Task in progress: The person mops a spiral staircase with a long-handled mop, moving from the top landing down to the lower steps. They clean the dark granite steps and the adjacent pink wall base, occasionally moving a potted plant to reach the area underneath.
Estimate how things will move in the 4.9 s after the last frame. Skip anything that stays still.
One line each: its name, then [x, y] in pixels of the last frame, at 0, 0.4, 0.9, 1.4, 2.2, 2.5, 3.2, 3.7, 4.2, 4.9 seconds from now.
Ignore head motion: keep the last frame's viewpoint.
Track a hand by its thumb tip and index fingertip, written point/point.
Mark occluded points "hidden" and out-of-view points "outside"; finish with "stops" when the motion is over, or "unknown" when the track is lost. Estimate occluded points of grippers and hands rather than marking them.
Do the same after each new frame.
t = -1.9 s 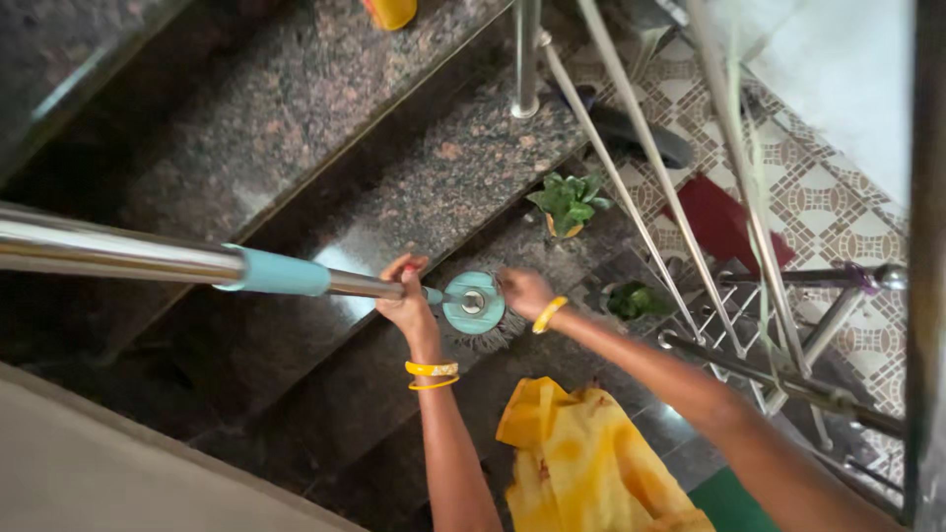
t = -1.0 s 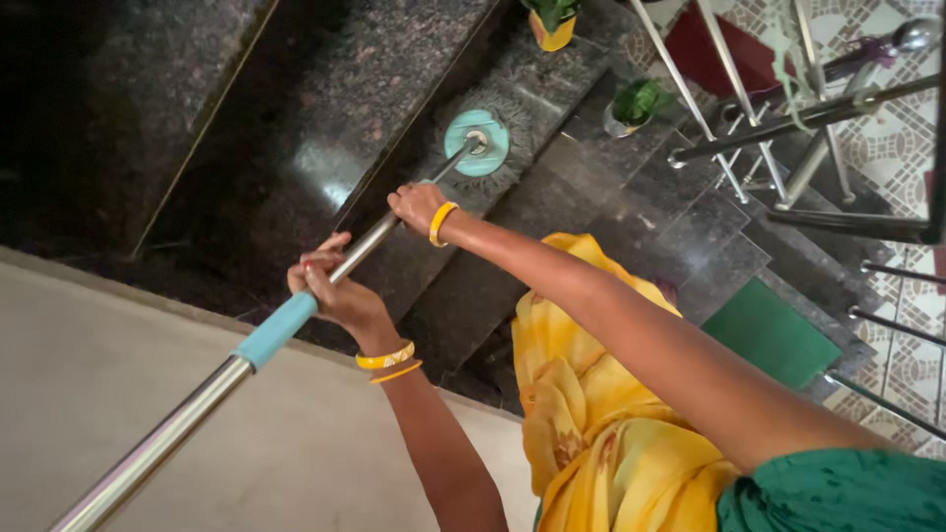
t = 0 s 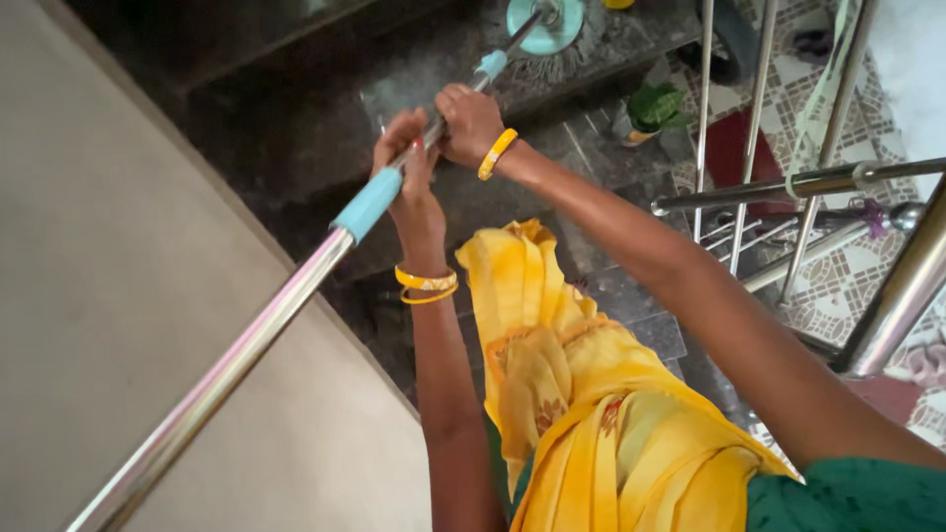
steel-handled mop with turquoise head: [421, 145] [459, 164] [455, 189] [301, 347] [243, 333] [275, 315] [433, 230] [347, 352] [343, 369] [474, 211]
left hand: [416, 149]/[407, 124] [424, 218]/[428, 214] [419, 247]/[426, 253] [242, 440]/[247, 446] [204, 408]/[214, 410] [237, 394]/[240, 400] [390, 292]/[394, 295] [283, 458]/[302, 462] [253, 472]/[264, 481] [437, 228]/[440, 232]
right hand: [435, 140]/[447, 114] [474, 137]/[474, 120] [479, 143]/[480, 133] [335, 280]/[331, 275] [269, 273]/[263, 267] [302, 259]/[297, 253] [463, 176]/[463, 166] [372, 284]/[374, 275] [386, 316]/[384, 304] [490, 195]/[496, 187]

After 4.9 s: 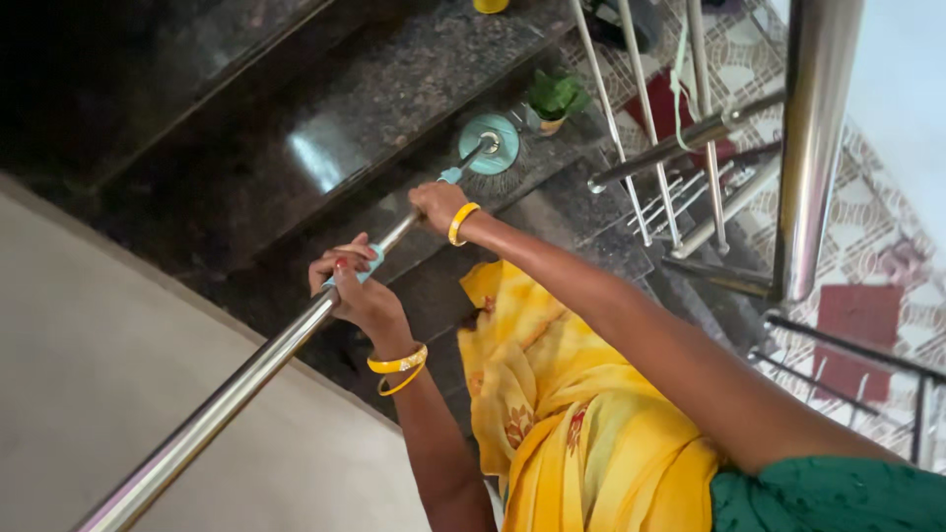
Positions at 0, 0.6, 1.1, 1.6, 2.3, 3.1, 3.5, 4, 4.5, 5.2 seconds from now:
steel-handled mop with turquoise head: [395, 236] [355, 256] [356, 238] [412, 280] [451, 369] [407, 363] [409, 335] [451, 296] [460, 320] [437, 355]
leafy plant in grey pot with yellow label: [551, 102] [551, 102] [551, 102] [551, 102] [551, 102] [551, 102] [551, 102] [553, 98] [547, 98] [404, 173]
left hand: [341, 265]/[348, 267] [300, 278]/[305, 280] [314, 242]/[315, 241] [395, 290]/[400, 302] [463, 346]/[474, 349] [418, 344]/[425, 345] [446, 276]/[430, 271] [472, 245]/[472, 239] [466, 281]/[468, 274] [447, 310]/[448, 304]
right hand: [419, 216]/[422, 207] [390, 232]/[391, 223] [378, 224]/[384, 217] [414, 276]/[414, 258] [464, 313]/[466, 303] [450, 304]/[441, 283] [533, 208]/[538, 201] [563, 105]/[570, 106] [557, 95]/[559, 93] [416, 166]/[416, 169]

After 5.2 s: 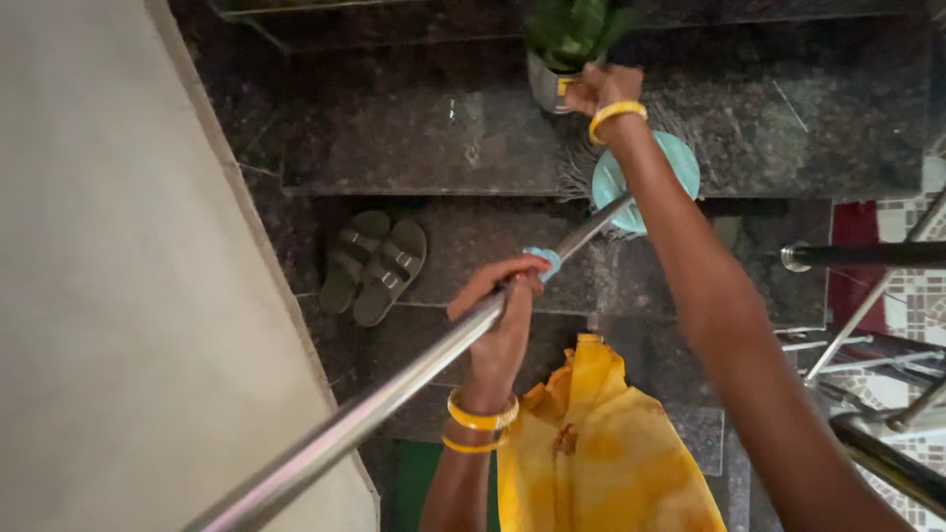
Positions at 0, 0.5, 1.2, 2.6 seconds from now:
steel-handled mop with turquoise head: [451, 343] [396, 332] outside [383, 398]
left hand: [523, 276]/[536, 267] [342, 340]/[307, 288] unknown
right hand: [586, 63]/[580, 70] [476, 284]/[465, 246] [492, 345]/[517, 308] [465, 265]/[466, 257]

